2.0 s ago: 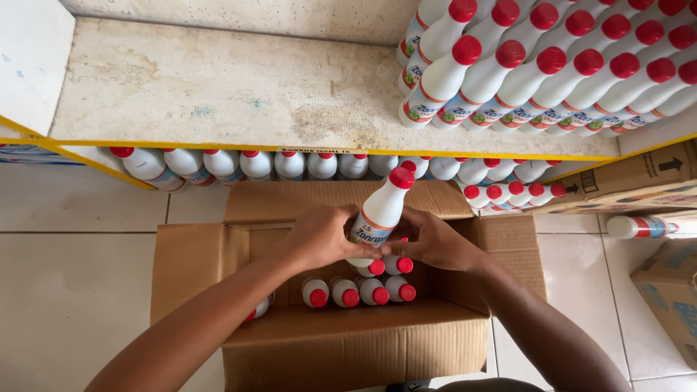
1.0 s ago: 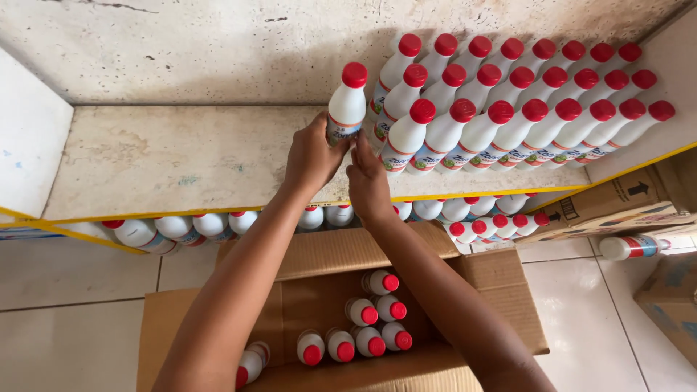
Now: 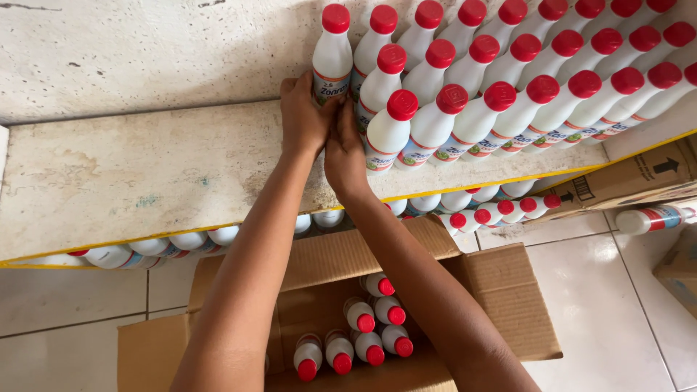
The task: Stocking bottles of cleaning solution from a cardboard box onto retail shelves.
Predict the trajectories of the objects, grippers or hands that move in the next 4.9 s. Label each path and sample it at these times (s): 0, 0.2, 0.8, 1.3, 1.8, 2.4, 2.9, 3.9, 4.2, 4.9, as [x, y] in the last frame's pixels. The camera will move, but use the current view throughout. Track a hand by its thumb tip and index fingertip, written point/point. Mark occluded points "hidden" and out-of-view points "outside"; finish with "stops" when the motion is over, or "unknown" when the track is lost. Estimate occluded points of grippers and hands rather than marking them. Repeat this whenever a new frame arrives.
white bleach bottle with red cap: [332, 59] [334, 58] [280, 128] stops
white bleach bottle with red cap: [308, 356] [308, 356] [308, 356] [307, 361] [295, 346] [325, 272] [323, 135] [336, 95] [330, 115] [330, 115]
white bleach bottle with red cap: [339, 352] [339, 352] [339, 352] [339, 352] [339, 352] [339, 352] [339, 352] [339, 352] [339, 352] [322, 361]
left hand: [340, 96]/[320, 81] [342, 96]/[322, 78] [294, 340]/[296, 316] [300, 376]/[313, 348] [292, 367]/[302, 327] [328, 329]/[316, 272] [338, 175]/[321, 139] [337, 130]/[305, 87] [305, 232]/[294, 187] [289, 366]/[295, 334]
right hand: [332, 135]/[346, 95] [331, 133]/[347, 95] [332, 278]/[314, 266] [330, 355]/[313, 351] [324, 371]/[314, 336] [316, 311]/[320, 273] [325, 209]/[350, 157] [329, 179]/[342, 131] [343, 245]/[332, 226] [338, 386]/[328, 366]

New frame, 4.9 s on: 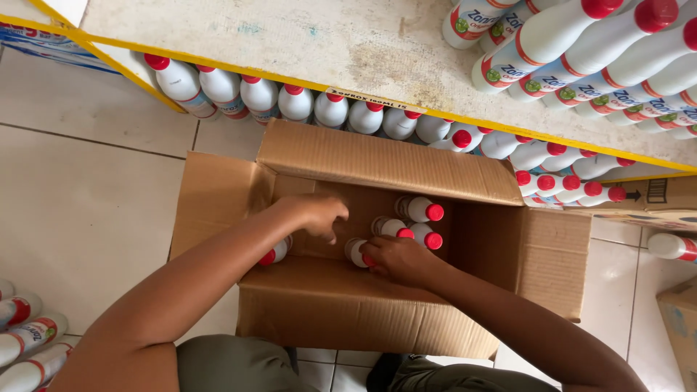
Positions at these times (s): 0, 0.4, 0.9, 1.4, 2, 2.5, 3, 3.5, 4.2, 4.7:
white bleach bottle with red cap: [359, 253] [373, 228] [419, 126] [486, 28] [489, 19] [492, 18] [482, 19] stops
white bleach bottle with red cap: [277, 250] [277, 250] [277, 250] [277, 250] [277, 250] [277, 250] [277, 250] [307, 227] [367, 183] [420, 53]
left hand: [334, 244]/[341, 222] [351, 261]/[371, 226] [410, 176]/[420, 123] [469, 74]/[479, 5] [472, 64]/[467, 4] [470, 62]/[466, 2] [370, 236]/[368, 234] [259, 257]/[264, 249] [367, 168]/[348, 151] [402, 113]/[388, 58]
right hand: [374, 274]/[368, 256] [392, 228]/[386, 204] [433, 185]/[431, 156] [442, 124]/[472, 76] [441, 115]/[471, 69] [441, 116]/[474, 64] [408, 236]/[396, 211] [350, 249]/[340, 223] [362, 212]/[369, 162] [394, 92]/[421, 43]

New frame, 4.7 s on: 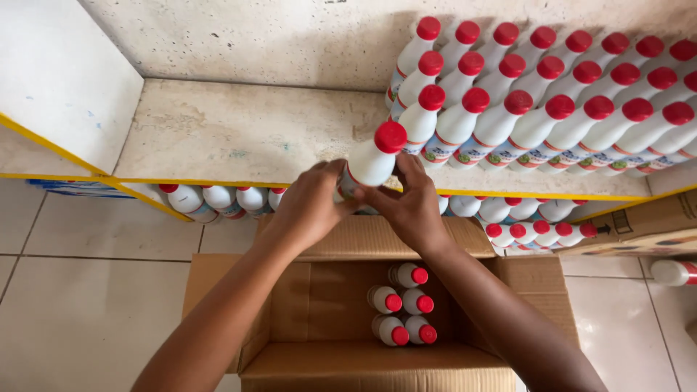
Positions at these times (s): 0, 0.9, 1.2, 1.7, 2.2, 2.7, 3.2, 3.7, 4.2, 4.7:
white bleach bottle with red cap: [371, 163] [380, 73] [377, 70] [373, 66] [392, 62] stops
white bleach bottle with red cap: [383, 298] [383, 298] [383, 298] [383, 298] [383, 298] [378, 293] [405, 265] [367, 141] [381, 103] [389, 100]
left hand: [366, 204]/[350, 169] [378, 108]/[371, 88] [376, 106]/[371, 88] [370, 107]/[354, 81] [377, 282]/[371, 278] [353, 309]/[362, 279] [395, 297]/[399, 263] [377, 179]/[365, 149] [380, 137]/[368, 110] [386, 129]/[372, 101]
right hand: [357, 191]/[370, 158] [373, 121]/[384, 98] [373, 119]/[384, 101] [372, 149]/[377, 122] [396, 304]/[390, 287] [390, 301]/[386, 286] [426, 247]/[418, 215] [393, 226]/[405, 177] [375, 179]/[389, 133] [377, 168]/[395, 127]

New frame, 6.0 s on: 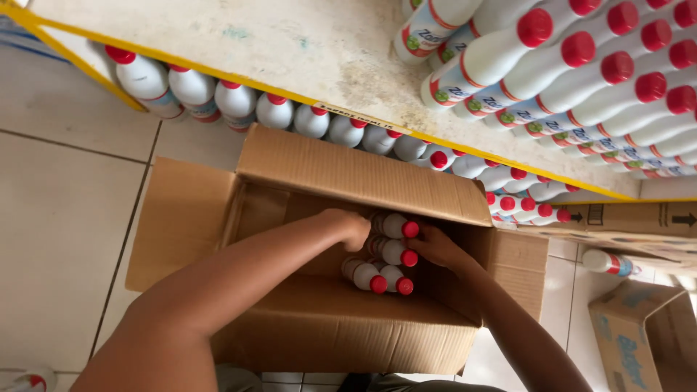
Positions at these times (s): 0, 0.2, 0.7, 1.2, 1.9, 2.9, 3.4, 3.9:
white bleach bottle with red cap: [394, 225] [396, 225] [408, 232] [455, 217] [473, 46] [456, 41] [442, 35] [442, 35]
left hand: [351, 242]/[357, 234] [351, 237]/[357, 220] [372, 255]/[379, 214] [415, 256]/[424, 221] [436, 99]/[434, 41] [428, 88]/[419, 32] [354, 265]/[354, 247] [359, 251]/[364, 240]
right hand: [403, 244]/[400, 228] [391, 236]/[403, 221] [420, 233]/[426, 220] [438, 246]/[444, 207] [432, 117]/[468, 71] [418, 127]/[437, 86] [431, 260]/[424, 245] [404, 263]/[389, 245]

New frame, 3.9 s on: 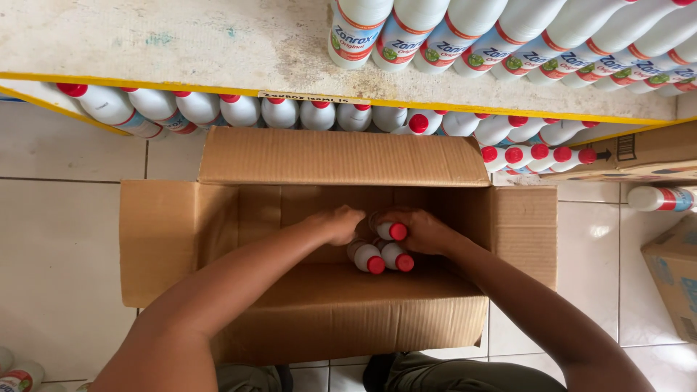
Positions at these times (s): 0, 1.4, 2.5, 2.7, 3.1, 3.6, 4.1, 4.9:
white bleach bottle with red cap: [388, 228] [352, 64] outside outside outside hidden hidden outside
white bleach bottle with red cap: [366, 257] [366, 257] [366, 257] [366, 257] [366, 257] [366, 257] [356, 244] [358, 188]
left hand: [352, 235]/[358, 222] [331, 124]/[306, 47] outside outside outside [306, 187]/[311, 173] [337, 252]/[350, 232] [368, 225]/[358, 181]
right hand: [397, 241]/[379, 225] [332, 113]/[361, 53] outside outside outside [341, 186]/[329, 169] [378, 261]/[355, 233] [371, 223]/[377, 183]

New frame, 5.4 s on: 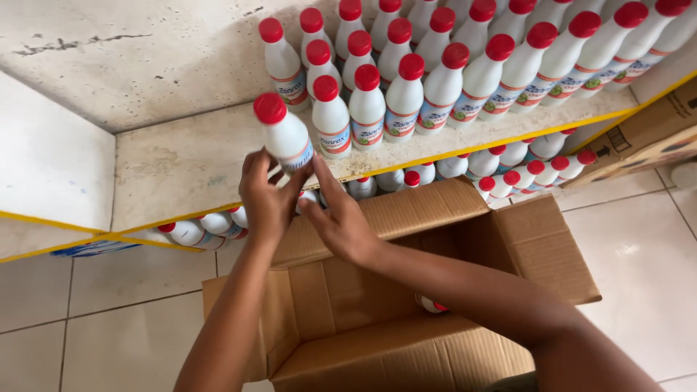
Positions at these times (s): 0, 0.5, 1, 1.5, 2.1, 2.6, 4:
white bleach bottle with red cap: [286, 138] [287, 90] [285, 87] [286, 119] stops
white bleach bottle with red cap: [431, 303] [431, 303] [431, 303] [431, 303] [415, 293] [392, 280] [307, 118]
left hand: [310, 166]/[286, 147] [305, 117]/[283, 97] [304, 117]/[280, 92] [346, 280]/[347, 267] [368, 324]/[366, 302] [384, 320]/[390, 279] [319, 144]/[294, 116]
right hand: [302, 203]/[317, 153] [292, 142]/[304, 112] [289, 144]/[306, 113] [419, 263]/[426, 270] [427, 306]/[400, 289] [406, 291]/[374, 263] [325, 184]/[328, 139]

